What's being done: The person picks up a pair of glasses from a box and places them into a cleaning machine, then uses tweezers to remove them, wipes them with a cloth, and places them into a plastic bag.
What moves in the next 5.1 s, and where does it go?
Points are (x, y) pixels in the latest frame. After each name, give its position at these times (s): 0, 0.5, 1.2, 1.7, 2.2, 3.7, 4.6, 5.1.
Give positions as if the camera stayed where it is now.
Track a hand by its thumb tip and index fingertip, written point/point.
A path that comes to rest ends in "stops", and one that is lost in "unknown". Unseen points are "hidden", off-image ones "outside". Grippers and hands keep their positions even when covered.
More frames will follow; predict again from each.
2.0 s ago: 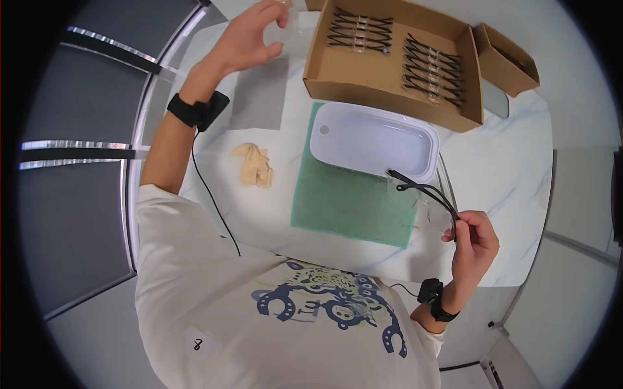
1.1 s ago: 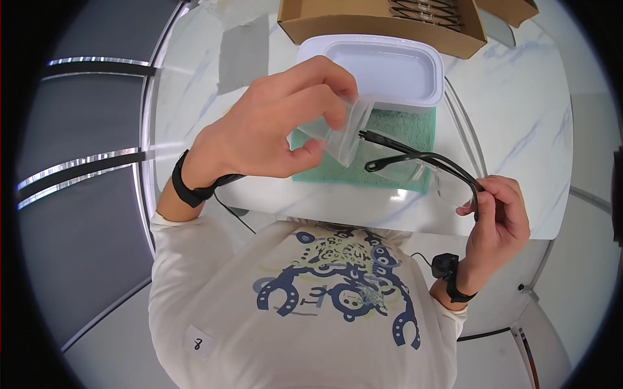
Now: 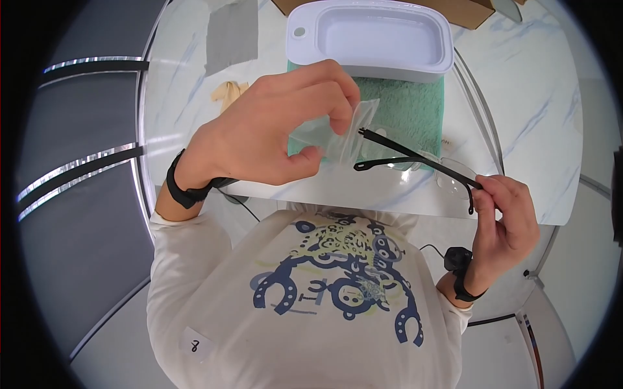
black-framed glasses: (421, 161) (416, 163) (421, 154) (420, 154) (430, 159) (434, 170) (435, 163) (429, 165)
clear plastic bag: (336, 134) (341, 137) (339, 132) (347, 135) (357, 141) (357, 159) (359, 158) (387, 169)
left hand: (305, 150)/(328, 132) (318, 151)/(343, 132) (343, 170)/(375, 116) (356, 171)/(379, 116) (359, 173)/(384, 120) (366, 186)/(392, 136) (372, 185)/(395, 132) (385, 190)/(411, 143)
right hand: (473, 187)/(484, 179) (468, 188)/(478, 179) (472, 175)/(482, 168) (460, 172)/(468, 162) (460, 177)/(466, 151) (473, 173)/(475, 154) (479, 154)/(470, 145) (465, 161)/(466, 145)

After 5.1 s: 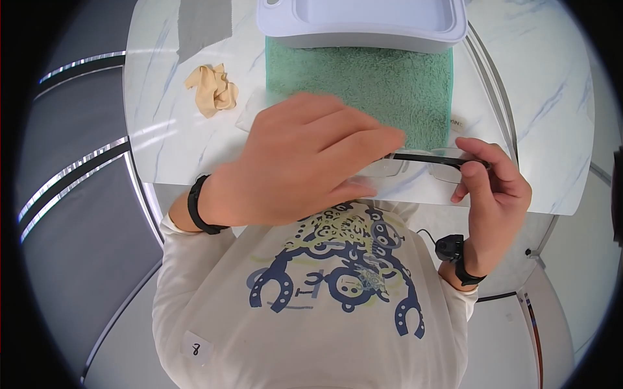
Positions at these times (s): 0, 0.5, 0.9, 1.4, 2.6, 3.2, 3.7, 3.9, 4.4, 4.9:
black-framed glasses: (417, 161) (416, 158) (425, 159) (422, 156) (313, 101) (405, 142) (436, 160) (470, 109) (495, 119) (490, 130)
clear plastic bag: (365, 170) (404, 170) (410, 171) (406, 163) (305, 106) (405, 152) (433, 179) (470, 112) (494, 124) (485, 132)
left hand: (364, 192)/(393, 141) (387, 181)/(418, 141) (389, 177)/(432, 133) (390, 171)/(432, 123) (400, 154)/(429, 129) (374, 152)/(409, 120) (420, 181)/(430, 147) (473, 178)/(481, 124) (501, 181)/(511, 120) (485, 125)/(509, 98)
right hand: (458, 158)/(461, 139) (411, 158)/(419, 136) (432, 151)/(438, 130) (446, 160)/(448, 153) (407, 161)/(428, 141) (446, 177)/(460, 179) (442, 230)/(459, 138) (388, 190)/(434, 118) (421, 182)/(434, 148) (470, 186)/(482, 166)

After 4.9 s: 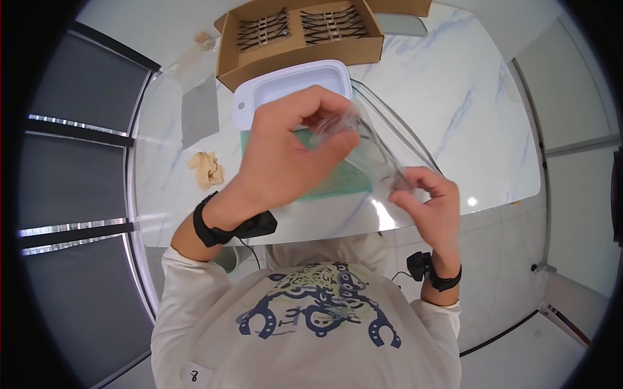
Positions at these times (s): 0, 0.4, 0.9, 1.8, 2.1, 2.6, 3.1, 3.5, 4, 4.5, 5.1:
black-framed glasses: (368, 146) (428, 56) (419, 28) (413, 31) (412, 30) (410, 29) (402, 32) stops
clear plastic bag: (365, 149) (428, 57) (419, 29) (412, 32) (411, 31) (408, 31) stops
left hand: (342, 139)/(346, 117) (390, 55)/(389, 45) (393, 20)/(385, 17) (384, 28)/(381, 28) (387, 26)/(382, 26) (389, 22)/(387, 21) (383, 2)/outside outside (374, 7)/(373, 2) (377, 6)/(377, 3) outside
right hand: (387, 197)/(393, 180) (475, 78)/(473, 65) (440, 26)/(437, 29) (427, 42)/(439, 40) (422, 42)/(434, 40) (419, 39)/(432, 39) (420, 40)/(437, 38) (425, 40)/(442, 37) (413, 39)/(430, 28) (407, 38)/(425, 28) (460, 20)/(465, 30)

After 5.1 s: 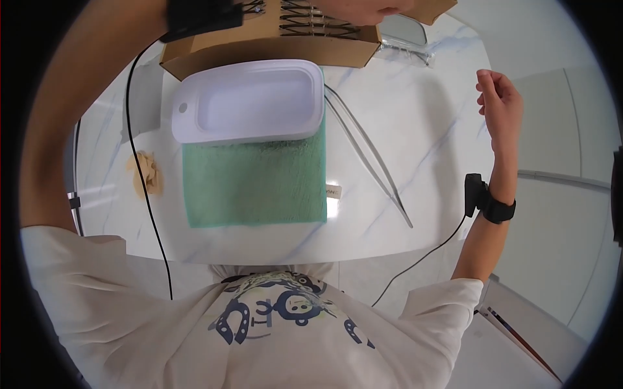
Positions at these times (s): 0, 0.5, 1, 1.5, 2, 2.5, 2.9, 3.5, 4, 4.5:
long metal tweezers: (371, 154) (371, 154) (388, 137) (423, 106) (289, 12) (269, 6) (265, 6) (262, 5) outside (313, 122)
black-framed glasses: hidden hidden hidden (230, 12) (230, 12) (230, 12) (230, 12) (228, 13) (210, 9) (229, 72)
left hand: (371, 11)/(373, 8) (163, 256)/(163, 242) (171, 245)/(164, 230) (118, 216)/(116, 210) (119, 211)/(117, 205) (121, 217)/(118, 208) (123, 217)/(119, 207) (120, 221)/(117, 211) (119, 222)/(114, 213) (126, 221)/(123, 210)
right hand: (479, 68)/(477, 76) (386, 158)/(404, 149) (392, 152)/(403, 147) (434, 129)/(440, 118) (316, 23)/(318, 2) (271, 13)/outside (264, 10)/outside (264, 6)/(280, 4) outside (355, 153)/(360, 127)

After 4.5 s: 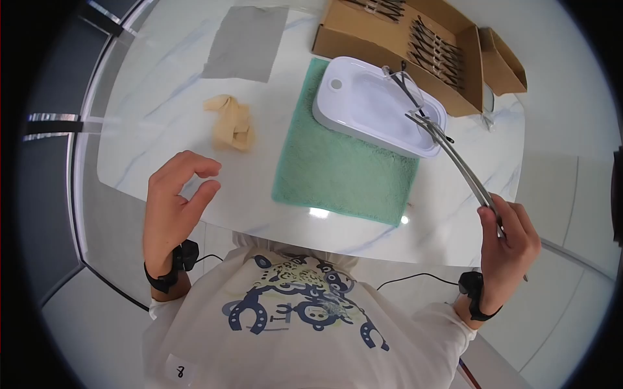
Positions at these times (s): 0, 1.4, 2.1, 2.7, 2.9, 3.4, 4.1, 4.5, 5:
long metal tweezers: (474, 183) (469, 206) (463, 214) (463, 214) (463, 214) (453, 228) (446, 229) (440, 226) (438, 225)
black-framed glasses: (417, 102) (390, 118) stops
left hand: (206, 186)/(209, 172) (310, 141)/(336, 117) (322, 135)/(341, 107) (332, 135)/(344, 104) (335, 128)/(344, 101) (327, 220)/(321, 221) (333, 239)/(359, 220) (325, 236)/(346, 224) (334, 231)/(358, 220)
right hand: (482, 207)/(493, 197) (464, 222)/(481, 205) (458, 231)/(473, 216) unknown

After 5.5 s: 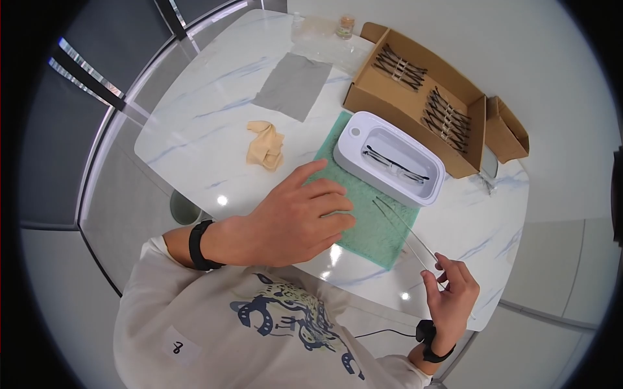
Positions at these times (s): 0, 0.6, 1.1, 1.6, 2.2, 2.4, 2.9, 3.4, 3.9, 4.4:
long metal tweezers: (425, 256) (422, 252) (424, 250) (423, 252) (423, 251) (429, 250) (453, 253) (472, 222) (461, 210) (463, 210)
right hand: (423, 274)/(437, 257) (421, 271)/(436, 254) (422, 270)/(436, 254) (420, 270)/(436, 254) (422, 270)/(437, 253) (426, 270)/(441, 252) (449, 269)/(465, 252) (463, 231)/(475, 213) (454, 219)/(460, 205) (455, 218)/(463, 202)

